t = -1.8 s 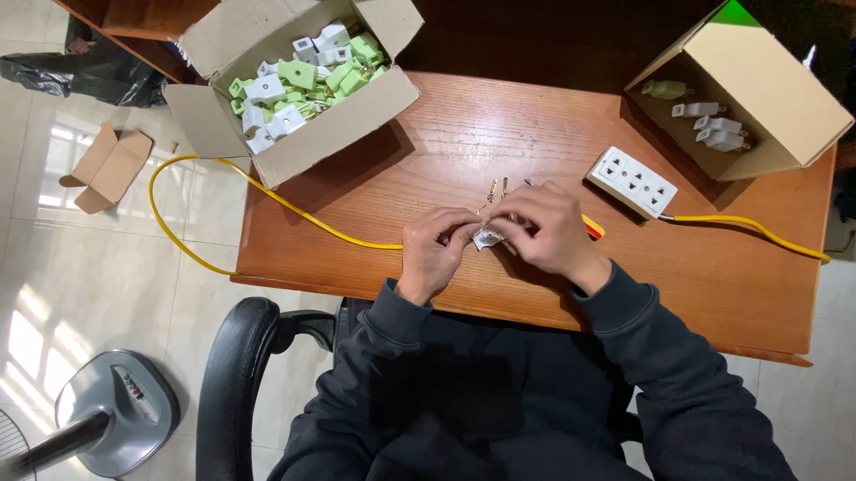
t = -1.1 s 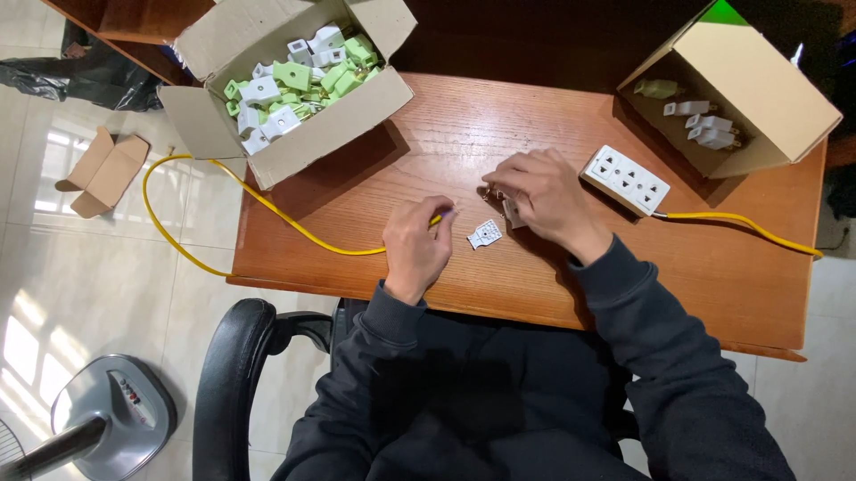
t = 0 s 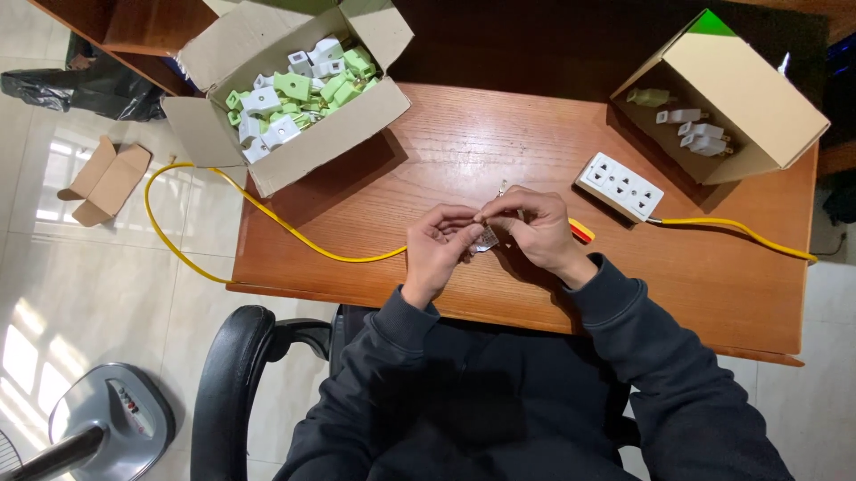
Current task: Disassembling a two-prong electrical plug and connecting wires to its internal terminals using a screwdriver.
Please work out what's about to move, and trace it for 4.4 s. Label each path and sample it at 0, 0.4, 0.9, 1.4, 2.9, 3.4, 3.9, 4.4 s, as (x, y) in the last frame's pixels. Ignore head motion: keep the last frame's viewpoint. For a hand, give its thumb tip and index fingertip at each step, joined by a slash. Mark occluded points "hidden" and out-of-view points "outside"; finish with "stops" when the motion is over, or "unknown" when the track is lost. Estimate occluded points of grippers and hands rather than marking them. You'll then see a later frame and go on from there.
yellow and red screwdriver: (576, 228) (562, 215) (566, 220) (545, 242) (546, 230) stops
left hand: (481, 225)/(475, 209) (477, 233)/(473, 211) (467, 232)/(468, 221) (470, 238)/(468, 230) (479, 240)/(477, 227) stops
right hand: (478, 218)/(477, 214) (532, 212)/(531, 203) (576, 231)/(565, 214) (556, 247)/(543, 240) (551, 236)/(547, 209) (561, 227)/(544, 220) (555, 233)/(550, 200) (568, 222)/(548, 213)

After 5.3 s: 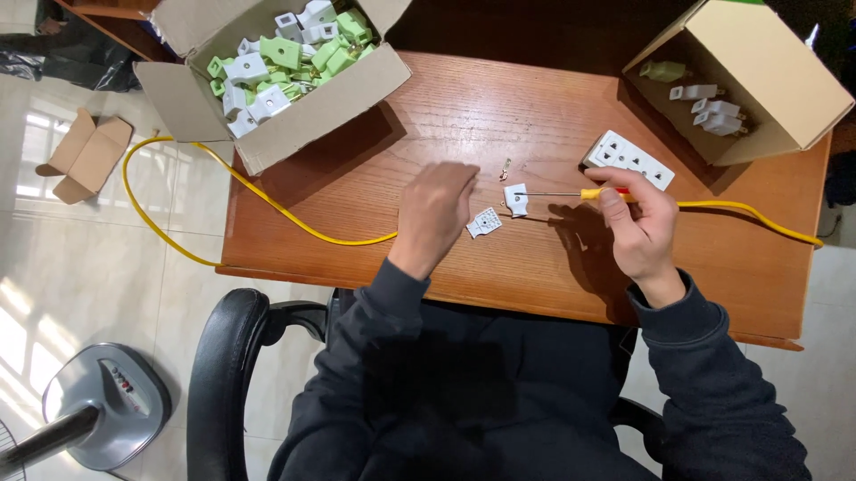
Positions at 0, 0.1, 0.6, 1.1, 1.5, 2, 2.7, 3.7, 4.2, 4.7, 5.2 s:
yellow and red screwdriver: (588, 195) (588, 196) (599, 196) (594, 203) (592, 209) (586, 212) (584, 204) (581, 205) (582, 204) (558, 159) (524, 161)
brass plug prong: (506, 170) (506, 170) (510, 171) (499, 197) (510, 202) (507, 203) (510, 208) (509, 207) (509, 207) (507, 205) (503, 195)
left hand: (474, 180)/(480, 173) (463, 168)/(467, 163) (497, 178)/(496, 171) (520, 206)/(510, 175) (517, 213)/(509, 193) (515, 216)/(506, 198) (516, 219)/(515, 207) (511, 217)/(513, 208) (511, 218)/(513, 207) (504, 209)/(509, 190) (499, 203)/(498, 167)
right hand: (602, 187)/(590, 174) (598, 190)/(587, 176) (610, 186)/(597, 171) (603, 198)/(587, 186) (604, 204)/(587, 192) (608, 208)/(587, 190) (601, 197)/(590, 169) (596, 198)/(584, 175) (600, 197)/(580, 186) (557, 165)/(562, 151) (506, 193)/(501, 186)

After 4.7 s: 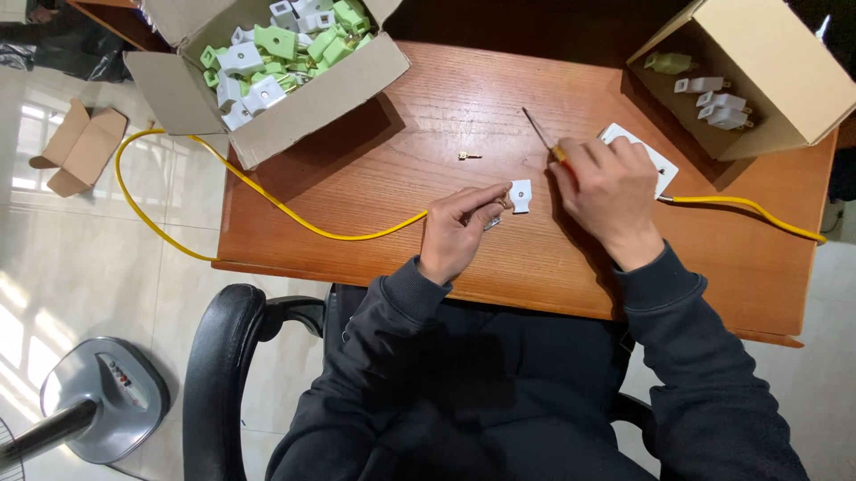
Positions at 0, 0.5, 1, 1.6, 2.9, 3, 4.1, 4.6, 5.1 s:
yellow and red screwdriver: (558, 154) (523, 156) (523, 156) (523, 156) (523, 156) (523, 156) (523, 156) (523, 156) (525, 171)
brass plug prong: (506, 200) (501, 190) (507, 181) (499, 180) (484, 196) (483, 195) (481, 199) stops
left hand: (503, 204)/(508, 185) (498, 198)/(497, 162) (469, 192)/(463, 161) (452, 208)/(444, 203) (471, 200)/(469, 198) (470, 201)/(470, 199) (478, 207)/(473, 193) (481, 211)/(481, 200) (475, 208)/(479, 201)
right hand: (556, 159)/(562, 145) (505, 188)/(500, 181) (513, 174)/(512, 173) (509, 177)/(506, 174) (496, 195)/(491, 195) (494, 195)/(491, 194) (492, 198)/(491, 195) (489, 203)/(491, 198) (511, 175)/(513, 165)

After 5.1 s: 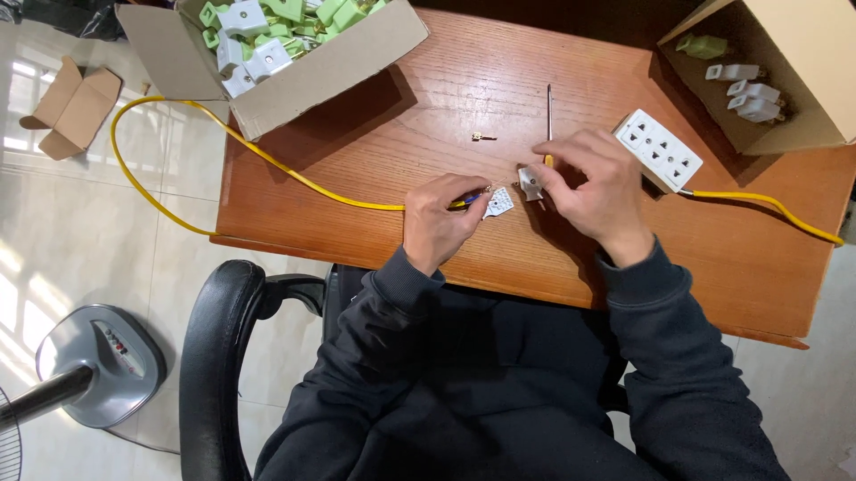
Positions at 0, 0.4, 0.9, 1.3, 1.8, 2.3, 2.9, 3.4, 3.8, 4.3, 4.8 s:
yellow and red screwdriver: (548, 158) (565, 155) (539, 208) (517, 203) (514, 203) (504, 211) (512, 210) (505, 207) (508, 208) (508, 203) (496, 200)
right hand: (529, 161)/(531, 150) (564, 197)/(560, 174) (541, 220)/(537, 199) (516, 208)/(519, 191) (511, 209)/(517, 191) (495, 213)/(509, 198) (503, 216)/(548, 202) (507, 204)/(518, 194) (504, 209)/(529, 198) (499, 209)/(531, 192) (523, 202)/(499, 206)

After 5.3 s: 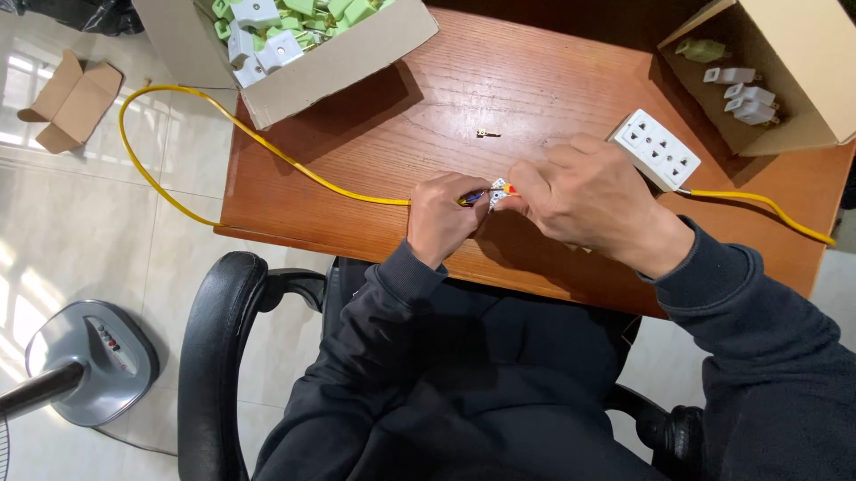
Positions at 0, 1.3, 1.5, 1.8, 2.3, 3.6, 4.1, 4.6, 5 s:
yellow and red screwdriver: (510, 190) (513, 186) (514, 191) (513, 180) (510, 187) (499, 145) (536, 173) (538, 171) (539, 178)
brass plug prong: (488, 134) (488, 134) (488, 134) (488, 134) (488, 134) (485, 141) (499, 169) (498, 172) (490, 173)
brass plug prong: (494, 188) (488, 187) (487, 186) (487, 185) (486, 187) (469, 151) (468, 152) (474, 154) hidden
left hand: (488, 196)/(493, 189) (485, 190)/(487, 185) (483, 190)/(486, 185) (484, 190)/(487, 184) (482, 192)/(485, 186) (464, 167)/(457, 161) (463, 174)/(464, 176) (473, 172)/(475, 168) (478, 171)/(478, 170)
right hand: (501, 199)/(537, 189) (509, 188)/(543, 184) (502, 198)/(541, 185) (505, 183)/(542, 175) (496, 193)/(536, 187) (508, 150)/(509, 141) (520, 165)/(520, 175) (511, 168)/(503, 171) (506, 181)/(499, 185)

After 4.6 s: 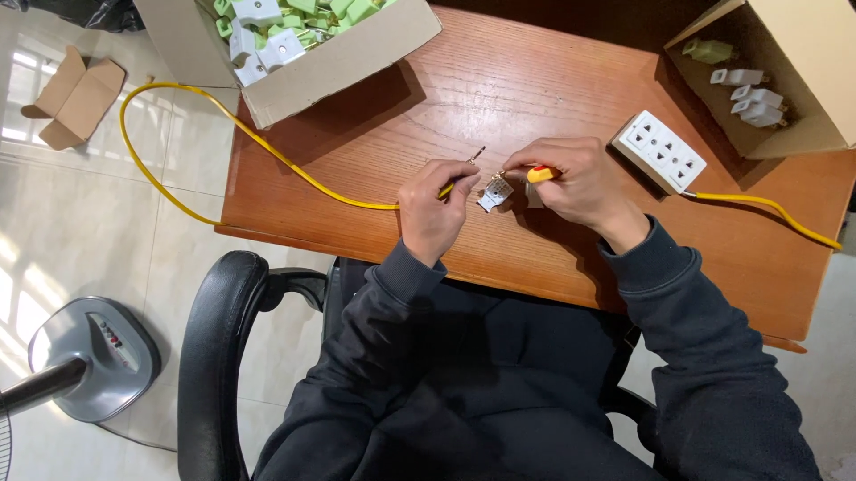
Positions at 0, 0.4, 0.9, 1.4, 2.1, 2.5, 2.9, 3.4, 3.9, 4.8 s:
left hand: (475, 173)/(477, 170) (480, 173)/(480, 172) (482, 178)/(478, 177) (486, 179)/(481, 179) (488, 180)/(482, 179) stops

